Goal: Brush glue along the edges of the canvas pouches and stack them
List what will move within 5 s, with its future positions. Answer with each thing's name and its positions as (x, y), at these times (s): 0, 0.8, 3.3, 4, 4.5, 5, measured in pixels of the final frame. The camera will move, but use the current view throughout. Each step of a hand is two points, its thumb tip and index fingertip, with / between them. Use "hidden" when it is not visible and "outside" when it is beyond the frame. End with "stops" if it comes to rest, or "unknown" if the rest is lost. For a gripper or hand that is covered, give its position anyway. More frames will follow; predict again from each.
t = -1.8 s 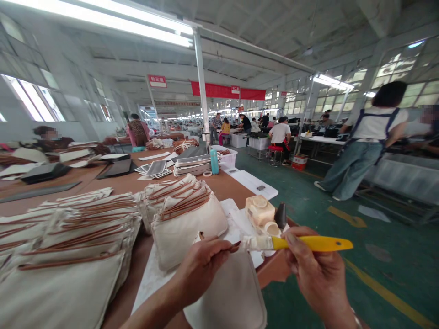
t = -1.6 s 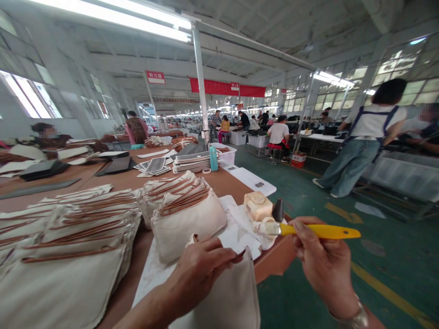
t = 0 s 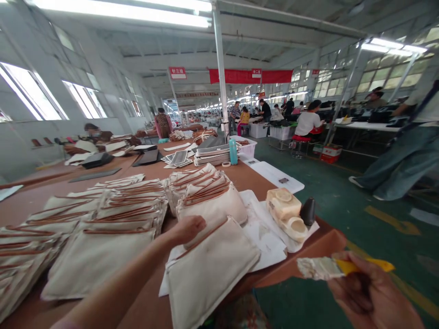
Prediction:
yellow-handled glue brush: (346, 267) (284, 231) hidden hidden (318, 231) (326, 242)
cream canvas pouch with brown trim: (209, 267) (234, 290) (102, 270) stops
cream canvas pouch with brown trim: (213, 207) (213, 207) (215, 218) (222, 229) (233, 291) (244, 318)
left hand: (205, 226)/(201, 231) (246, 249)/(239, 255) (227, 196)/(221, 193) (236, 205)/(234, 211) (253, 253)/(250, 263) (265, 301)/(253, 292)
right hand: (346, 257)/(352, 269) (285, 219)/(286, 226) unknown

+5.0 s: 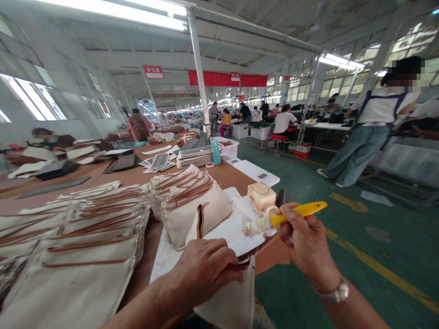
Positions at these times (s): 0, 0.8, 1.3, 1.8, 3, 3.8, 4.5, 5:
yellow-handled glue brush: (285, 218) (281, 241) (320, 219) (283, 209) (297, 209) (312, 211) (328, 218) (334, 227)
cream canvas pouch with brown trim: (225, 288) (219, 298) (215, 232) (207, 266) (226, 259) (230, 265) (223, 249) (226, 276)
left hand: (242, 272)/(233, 268) (242, 274)/(222, 261) (197, 184)/(200, 210) (212, 231)/(207, 234) (230, 224)/(230, 229) (235, 242)/(232, 245) (229, 244)/(225, 252) (222, 307)/(223, 318)
right hand: (284, 209)/(283, 216) (284, 232)/(281, 240) (318, 213)/(311, 216) (276, 207)/(279, 210) (292, 203)/(289, 205) (302, 205)/(298, 208) (322, 209)/(319, 213) (326, 217)/(330, 221)

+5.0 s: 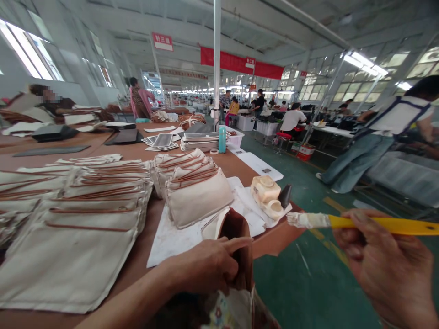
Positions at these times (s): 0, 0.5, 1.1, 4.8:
yellow-handled glue brush: (357, 223) (373, 246) (329, 254) hidden
cream canvas pouch with brown trim: (232, 256) (248, 266) (250, 259) hidden
left hand: (226, 282)/(228, 291) (251, 283)/(251, 276) (258, 281)/(258, 285) (203, 181)/(201, 180)
right hand: (350, 213)/(351, 217) (371, 234)/(365, 240) (327, 240)/(322, 248) unknown

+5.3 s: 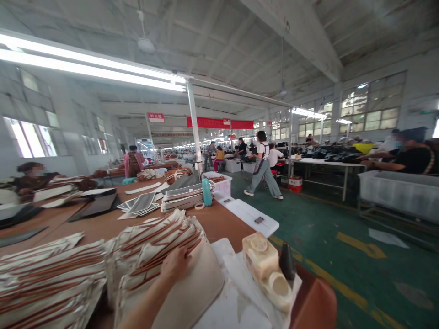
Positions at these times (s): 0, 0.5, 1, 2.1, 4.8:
cream canvas pouch with brown trim: (182, 291) outside outside outside outside
left hand: (189, 257)/(187, 262) outside outside outside outside

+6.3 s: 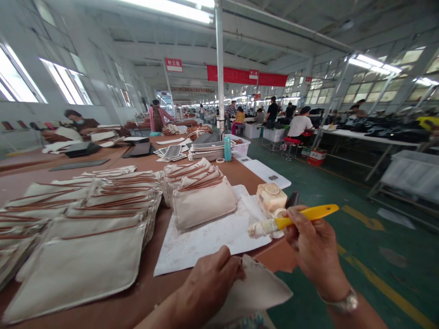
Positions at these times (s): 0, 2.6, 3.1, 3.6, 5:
yellow-handled glue brush: (294, 219) (318, 231) (294, 210) (300, 219) (316, 221)
cream canvas pouch with brown trim: (250, 291) (71, 282) stops
cream canvas pouch with brown trim: (204, 203) (206, 204) (212, 227) (230, 251) (243, 279)
left hand: (235, 268)/(235, 276) (220, 189)/(219, 187) (222, 212)/(221, 219) (234, 225)/(235, 232) (255, 266)/(247, 267)
right hand: (290, 209)/(286, 214) (315, 220)/(311, 222) (286, 207)/(285, 210) (294, 219)/(291, 218) (314, 212)/(307, 219)

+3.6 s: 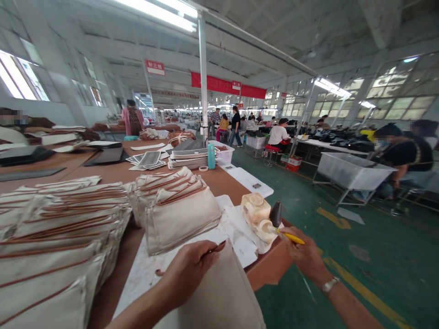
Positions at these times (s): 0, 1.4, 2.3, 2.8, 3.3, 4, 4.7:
yellow-handled glue brush: (287, 236) (308, 250) hidden hidden hidden (272, 256) (266, 252)
cream canvas pouch with brown trim: (213, 294) outside (270, 275) (167, 302) (173, 301) (178, 307) outside
left hand: (218, 254)/(219, 262) (243, 317)/(233, 317) (246, 228)/(229, 235) (182, 241)/(174, 246) (193, 255)/(192, 255) (201, 264)/(196, 266) (219, 297)/(204, 307)
right hand: (281, 237)/(278, 234) (306, 240)/(297, 245) unknown

